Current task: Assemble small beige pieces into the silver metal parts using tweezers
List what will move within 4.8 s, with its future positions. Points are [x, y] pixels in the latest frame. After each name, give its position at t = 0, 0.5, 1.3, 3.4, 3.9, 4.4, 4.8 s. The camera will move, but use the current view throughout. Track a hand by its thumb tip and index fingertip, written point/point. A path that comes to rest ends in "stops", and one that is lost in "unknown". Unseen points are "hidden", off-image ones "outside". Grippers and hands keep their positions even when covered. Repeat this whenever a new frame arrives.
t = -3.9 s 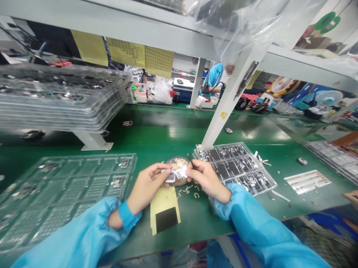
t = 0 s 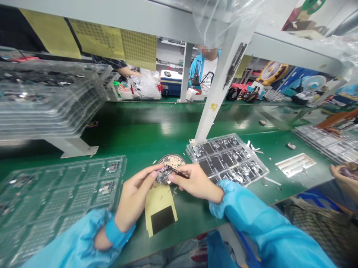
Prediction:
black tweezers: [178, 172] [177, 170] [178, 168] hidden hidden [183, 161] [180, 173]
left hand: [158, 171]/[162, 167] [159, 172]/[163, 167] [165, 180]/[164, 167] unknown
right hand: [168, 178]/[169, 183] [169, 175]/[172, 182] [169, 173]/[176, 182] unknown

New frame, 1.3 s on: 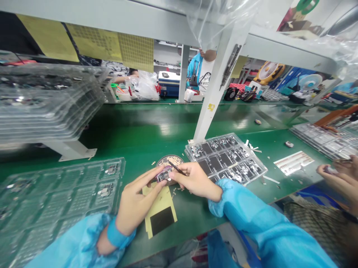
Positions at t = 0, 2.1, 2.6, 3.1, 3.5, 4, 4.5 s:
black tweezers: [177, 168] hidden hidden [181, 162] [178, 173] [173, 177] [179, 170]

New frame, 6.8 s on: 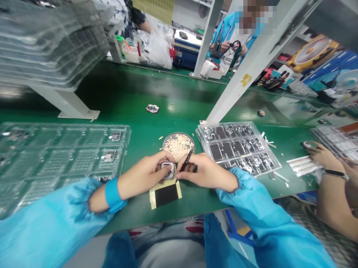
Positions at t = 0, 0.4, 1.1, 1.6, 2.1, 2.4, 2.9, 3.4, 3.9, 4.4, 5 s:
black tweezers: [186, 160] [195, 153] [193, 157] [195, 158] [195, 153] [197, 152] [198, 150] [239, 119] [209, 126] [196, 142] [190, 147]
purple-rimmed silver casing: [168, 170] [169, 166] [169, 167] [170, 166] [171, 163] [171, 162] [170, 162] [170, 162] [169, 166] [165, 163] [167, 156]
small silver circuit module: hidden hidden hidden hidden hidden hidden hidden [215, 132] hidden hidden [173, 154]
left hand: [172, 166]/[174, 164] [176, 163]/[175, 161] [177, 164]/[176, 161] [175, 167]/[176, 160] [176, 160]/[176, 156] [176, 160]/[175, 155] [176, 160]/[173, 154] [175, 160]/[167, 151] [176, 162]/[173, 155] [176, 159]/[172, 155] [167, 148]/[171, 144]
right hand: [176, 178]/[178, 173] [184, 161]/[187, 157] [181, 165]/[181, 163] [181, 165]/[182, 161] [180, 165]/[183, 160] [182, 162]/[184, 158] [183, 160]/[186, 158] [229, 119]/[223, 128] [207, 132]/[211, 128] [183, 147]/[187, 144] [177, 155]/[180, 159]

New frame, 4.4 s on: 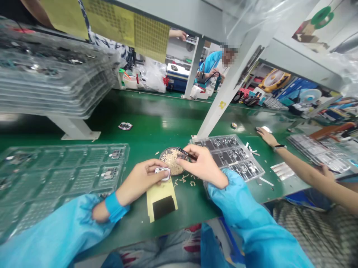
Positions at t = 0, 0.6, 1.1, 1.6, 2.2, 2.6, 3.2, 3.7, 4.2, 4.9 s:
black tweezers: [187, 154] [183, 159] [181, 159] [181, 159] [179, 160] [180, 159] [185, 158] [177, 168] [187, 155] [176, 167]
purple-rimmed silver casing: [162, 173] [164, 167] [167, 163] [166, 163] [168, 167] [170, 168] [168, 169] stops
left hand: [171, 171]/[168, 168] [163, 162]/[167, 158] [168, 173]/[168, 155] [167, 170]/[166, 155] [172, 170]/[173, 161] [170, 171]/[173, 164] [168, 171]/[170, 166] [167, 172]/[169, 164] [168, 171]/[169, 166] [168, 173]/[169, 171]
right hand: [177, 159]/[180, 157] [172, 166]/[175, 171] [170, 164]/[177, 173] [170, 163]/[177, 175] [165, 170]/[169, 165] [166, 168]/[171, 168] [175, 164]/[175, 163] [173, 170]/[167, 166] [176, 162]/[178, 161] [172, 172]/[170, 169]

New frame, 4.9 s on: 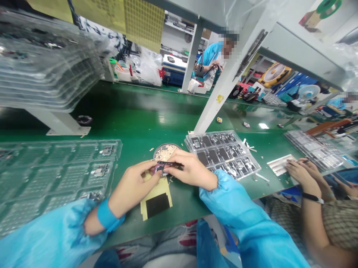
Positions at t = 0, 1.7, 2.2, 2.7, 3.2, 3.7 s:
purple-rimmed silver casing: [160, 169] [128, 124] stops
clear plastic compartment tray: [54, 182] [54, 182] [46, 180] [172, 162] [219, 152] [222, 155]
right hand: [166, 170]/[164, 166] [157, 175]/[165, 180] [96, 209]/[108, 201] [254, 177]/[247, 173] [258, 157]/[254, 158] unknown

